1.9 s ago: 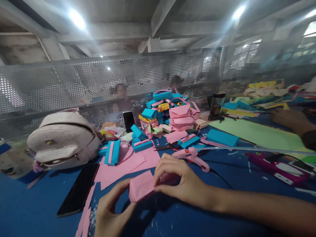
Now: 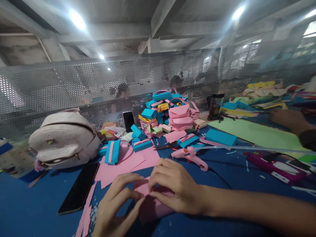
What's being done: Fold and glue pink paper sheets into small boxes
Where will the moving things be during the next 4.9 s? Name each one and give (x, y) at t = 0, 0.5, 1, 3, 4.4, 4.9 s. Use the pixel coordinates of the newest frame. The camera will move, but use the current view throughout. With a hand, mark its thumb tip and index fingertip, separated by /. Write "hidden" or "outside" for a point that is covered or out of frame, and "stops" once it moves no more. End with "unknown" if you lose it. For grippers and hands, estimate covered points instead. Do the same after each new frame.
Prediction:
pink folded paper box: (151, 201) (150, 204) (150, 203) hidden (140, 176) (140, 191)
right hand: (151, 191)/(151, 190) (150, 192)/(151, 193) (155, 183)/(157, 187) unknown

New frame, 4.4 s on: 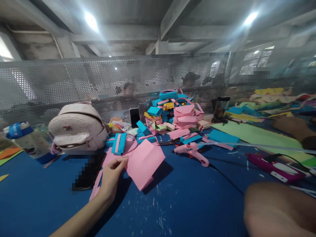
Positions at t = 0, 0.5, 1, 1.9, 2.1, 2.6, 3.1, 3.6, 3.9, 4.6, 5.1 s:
pink folded paper box: (145, 163) (148, 167) (151, 173) (141, 165) (142, 168) (146, 173) (143, 170) (146, 171) (146, 169) (146, 171) (146, 164)
left hand: (129, 158)/(129, 160) (135, 168)/(138, 168) (136, 169)/(138, 171) (131, 165)/(134, 166) (134, 167)/(137, 169) (136, 166)/(138, 170) (136, 168)/(140, 172) (137, 168)/(139, 172) (132, 165)/(134, 167) (137, 170)/(140, 171) (134, 166)/(137, 166)

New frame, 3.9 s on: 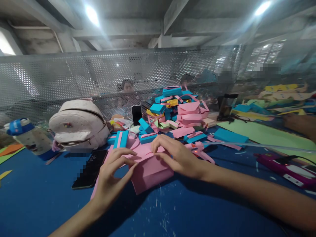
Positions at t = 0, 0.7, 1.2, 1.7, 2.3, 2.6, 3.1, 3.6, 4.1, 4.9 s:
pink folded paper box: (150, 170) (149, 171) (148, 164) (148, 164) (150, 161) (151, 162) (151, 164) (146, 173) (148, 178) (154, 169)
left hand: (134, 165)/(136, 167) (140, 170)/(142, 172) (137, 166)/(140, 166) (137, 166)/(140, 167) (128, 156)/(127, 163) (130, 161)/(121, 170) (117, 163)/(108, 171) (138, 169)/(142, 147) (139, 165)/(143, 147) (133, 166)/(141, 144)
right hand: (157, 151)/(156, 155) (150, 165)/(150, 166) (151, 160)/(152, 161) (152, 160)/(153, 161) (154, 156)/(157, 158) (155, 155)/(158, 158) (155, 155)/(156, 156) (154, 157)/(153, 159) (153, 158)/(154, 159) (154, 149)/(147, 143)

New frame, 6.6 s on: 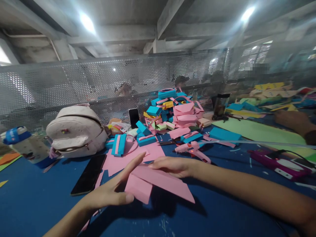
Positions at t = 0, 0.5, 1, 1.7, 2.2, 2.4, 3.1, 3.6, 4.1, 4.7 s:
pink folded paper box: (151, 182) (152, 172) (144, 162) (144, 163) (144, 161) (144, 161) (143, 161) (144, 162) (148, 163) (148, 189)
left hand: (132, 200)/(141, 156) (144, 189)/(137, 145) (139, 173)/(127, 140) (143, 176)/(128, 139) (145, 180)/(128, 142) (146, 180)/(128, 142) (145, 179)/(127, 145) (146, 178)/(128, 146) (141, 178)/(143, 158) (140, 164)/(142, 162)
right hand: (149, 168)/(145, 173) (151, 162)/(148, 163) (158, 158)/(151, 157) (155, 164)/(153, 160) (154, 169)/(151, 167) (154, 168)/(153, 168) (152, 172)/(151, 169) (151, 170)/(153, 170) (155, 153)/(154, 153) (154, 159)/(152, 156)

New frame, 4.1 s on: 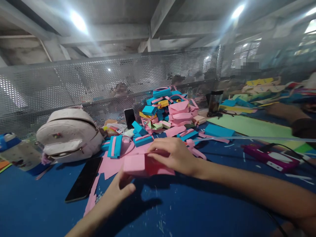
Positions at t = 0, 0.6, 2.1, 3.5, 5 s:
pink folded paper box: (143, 165) (144, 191) (145, 184) (151, 186) (151, 185)
left hand: (136, 181)/(138, 160) (135, 166)/(137, 164) (151, 219)/(152, 214) (154, 212)/(157, 199) (145, 216)/(157, 201)

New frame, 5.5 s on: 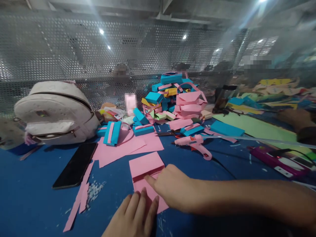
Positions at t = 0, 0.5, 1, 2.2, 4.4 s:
pink folded paper box: (149, 178) (152, 180) (153, 180) (176, 225) (169, 193)
left hand: (149, 219)/(157, 199) (136, 206)/(151, 194) (145, 199)/(152, 191) (144, 174)/(157, 173) (160, 210)/(171, 197)
right hand: (159, 191)/(147, 179) (177, 183)/(158, 174) (174, 184)/(154, 179) (180, 202)/(174, 193) (183, 187)/(176, 184)

